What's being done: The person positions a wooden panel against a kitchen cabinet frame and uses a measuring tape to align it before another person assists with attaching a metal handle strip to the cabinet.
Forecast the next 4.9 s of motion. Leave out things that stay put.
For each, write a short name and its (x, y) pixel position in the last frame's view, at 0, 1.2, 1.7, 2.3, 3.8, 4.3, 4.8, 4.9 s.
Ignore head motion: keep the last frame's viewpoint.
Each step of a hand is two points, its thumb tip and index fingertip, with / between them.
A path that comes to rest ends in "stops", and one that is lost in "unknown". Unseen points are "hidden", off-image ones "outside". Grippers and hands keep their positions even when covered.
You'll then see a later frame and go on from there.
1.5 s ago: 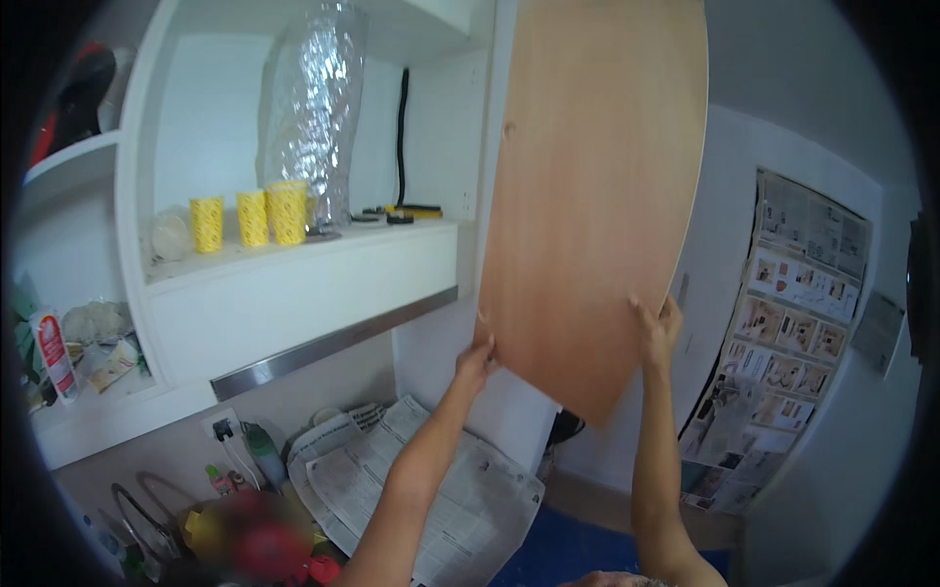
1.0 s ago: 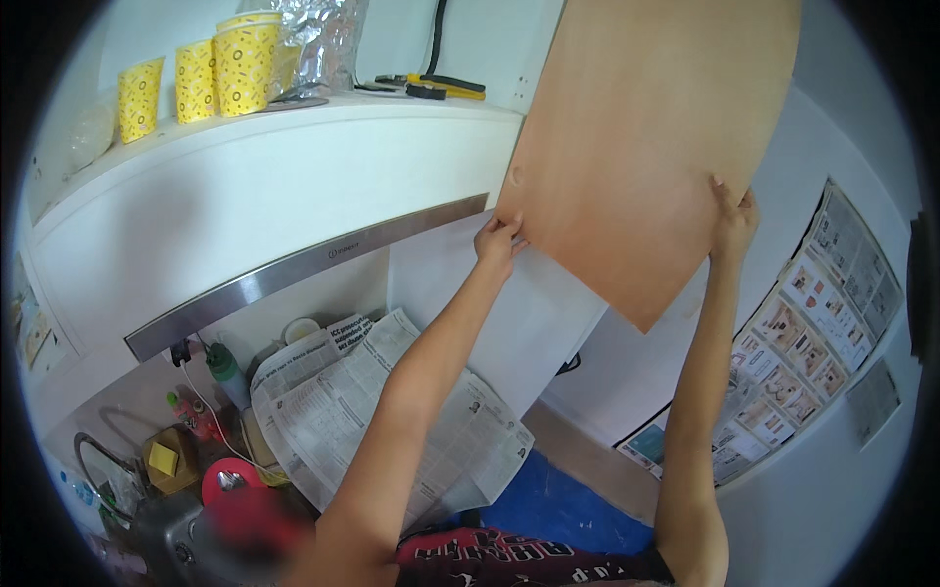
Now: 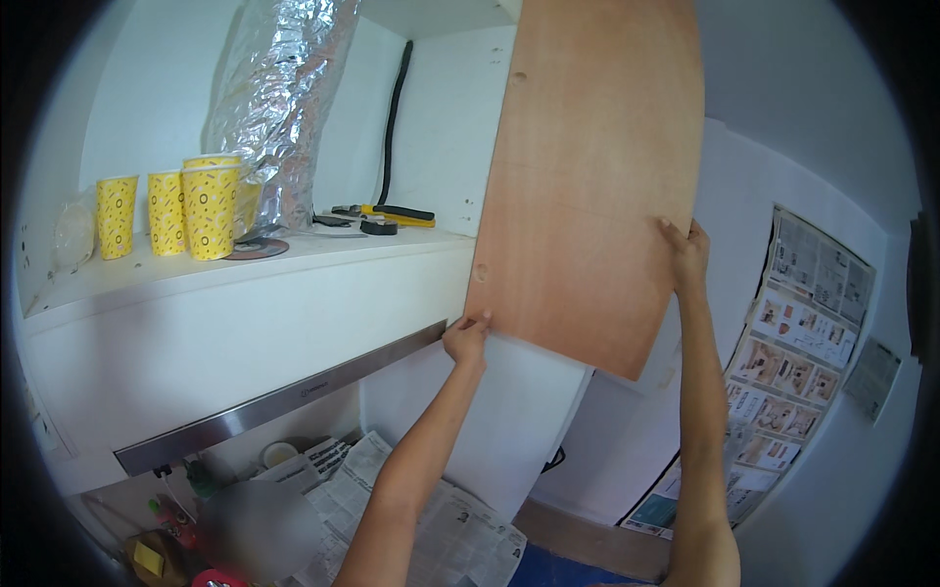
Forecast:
plywood cabinet door panel: (593, 164) (601, 150) (601, 145) (600, 145) (593, 152) (597, 156) (600, 149) (599, 146)
left hand: (488, 310)/(483, 314) (498, 297)/(491, 297) (498, 293)/(491, 295) (497, 295)/(491, 296) (496, 292)/(483, 292) (501, 290)/(486, 292) (511, 302)/(485, 293) (513, 302)/(485, 290)
right hand: (662, 219)/(663, 212) (672, 196)/(671, 193) stops

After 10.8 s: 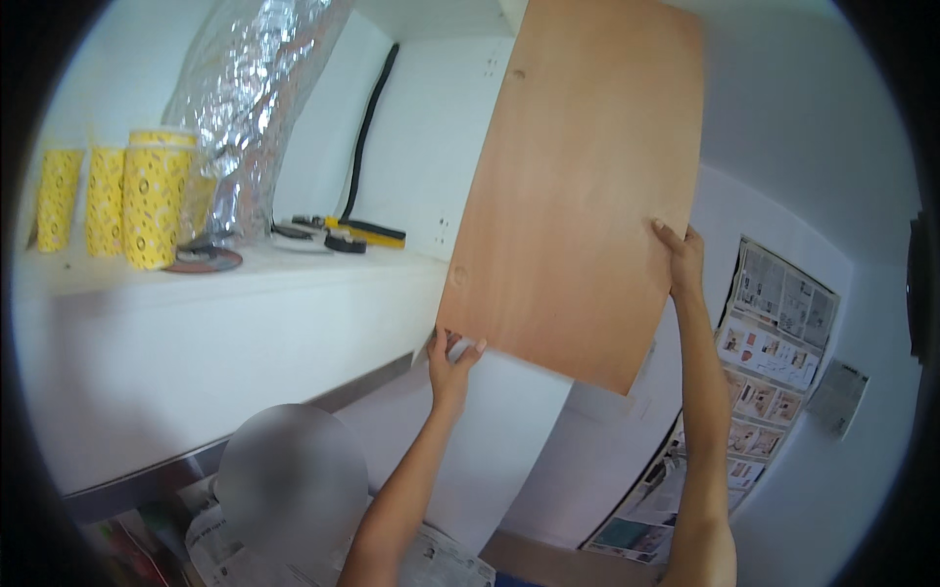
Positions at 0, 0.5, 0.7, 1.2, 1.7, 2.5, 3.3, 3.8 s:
plywood cabinet door panel: (585, 170) (585, 169) (580, 170) (553, 245) (563, 311) hidden hidden hidden
left hand: (483, 342)/(446, 320) (480, 343)/(451, 316) (473, 347)/(460, 319) (441, 383)/(447, 384) (393, 537)/(387, 530) unknown
right hand: (658, 222)/(658, 218) (658, 221)/(658, 215) (657, 220)/(654, 213) (657, 284)/(651, 272) (684, 428)/(667, 399) unknown

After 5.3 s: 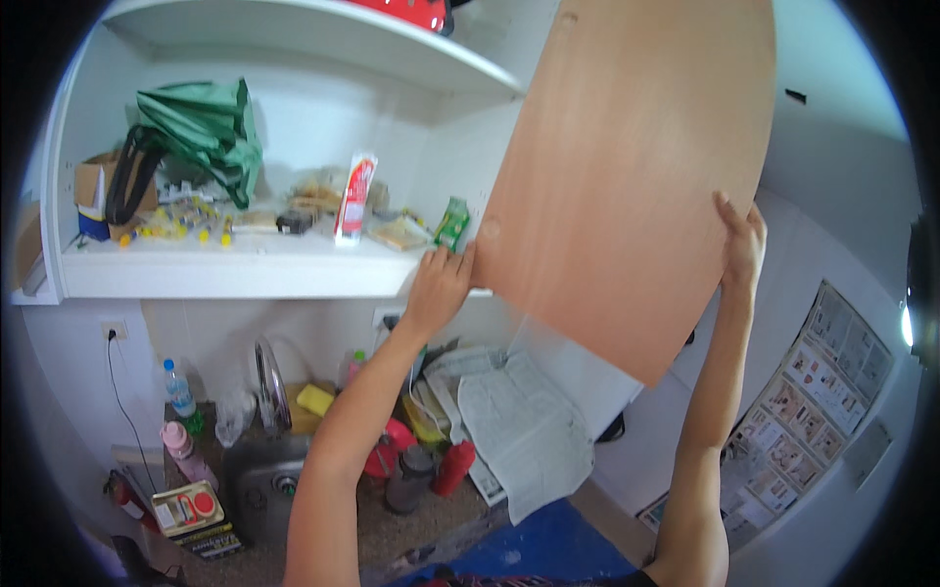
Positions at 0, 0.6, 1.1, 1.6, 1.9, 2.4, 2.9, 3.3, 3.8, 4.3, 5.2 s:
plywood cabinet door panel: (643, 147) (645, 135) (640, 132) (640, 134) (638, 133) (634, 131) (636, 129) (636, 129) (627, 128) (622, 136) (621, 134)
left hand: (470, 282)/(467, 243) (476, 273)/(468, 237) (481, 273)/(471, 235) (482, 272)/(471, 233) (483, 270)/(473, 232) (472, 268)/(472, 232) (483, 267)/(473, 230) (486, 269)/(475, 233) (481, 270)/(473, 235) (473, 264)/(471, 226) (488, 271)/(467, 242)
right hand: (722, 195)/(719, 189) (724, 182)/(723, 177) (726, 178)/(724, 174) (727, 176)/(725, 172) (733, 175)/(731, 171) (736, 173)/(734, 170) (741, 173)/(741, 171) (746, 166)/(747, 162) (738, 162)/(776, 128) stops

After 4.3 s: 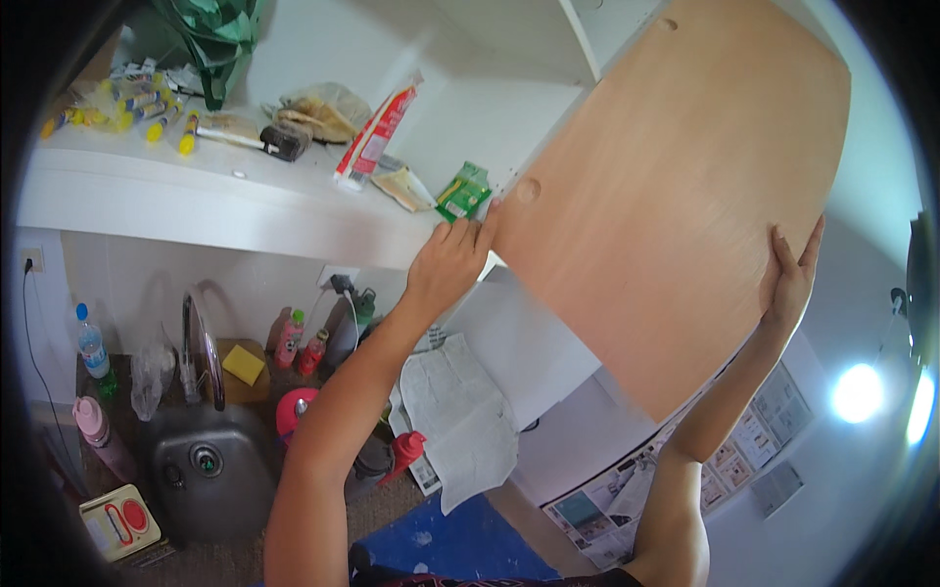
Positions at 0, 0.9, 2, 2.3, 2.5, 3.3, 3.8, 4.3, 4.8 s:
plywood cabinet door panel: (693, 167) (690, 165) (694, 166) (692, 167) (687, 170) (704, 170) (707, 172) (706, 181) (700, 274)
left hand: (475, 241)/(490, 199) (488, 253)/(475, 215) (484, 252)/(473, 217) (485, 252)/(475, 218) (482, 252)/(473, 219) (473, 259)/(479, 216) (476, 255)/(483, 210) (473, 257)/(479, 212) (471, 309)/(494, 241)
right hand: (780, 232)/(812, 214) (777, 231)/(813, 215) (780, 222)/(817, 211) (780, 223)/(813, 212) (777, 225)/(808, 214) (769, 231)/(810, 218) (775, 225)/(815, 210) (773, 226)/(811, 212) (750, 355)/(781, 345)

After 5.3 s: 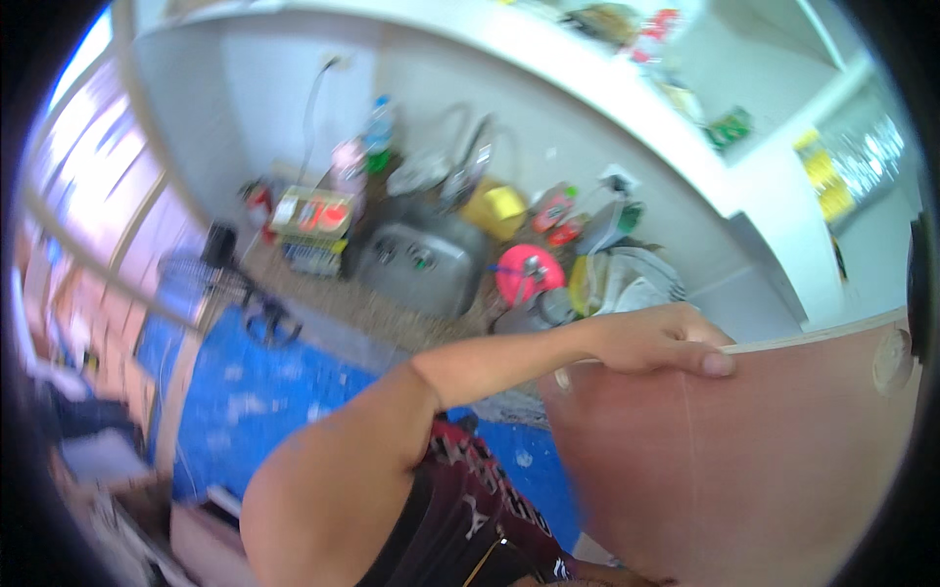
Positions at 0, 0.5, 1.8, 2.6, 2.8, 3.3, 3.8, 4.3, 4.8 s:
plywood cabinet door panel: (727, 462) (635, 329) (112, 360) (48, 300) (50, 241) (80, 98) (123, 81) (154, 97) (169, 100)
left hand: (724, 363)/(740, 347) (442, 253)/(501, 265) (97, 396)/(98, 382) unknown
right hand: (698, 512)/(724, 525) (662, 425)/(697, 412) (187, 404)/(180, 391) (86, 321)/(79, 305) (77, 286)/(70, 271) (71, 180)/(75, 176) (110, 120)/(118, 119) (162, 107)/(167, 114) (172, 112)/(178, 115)

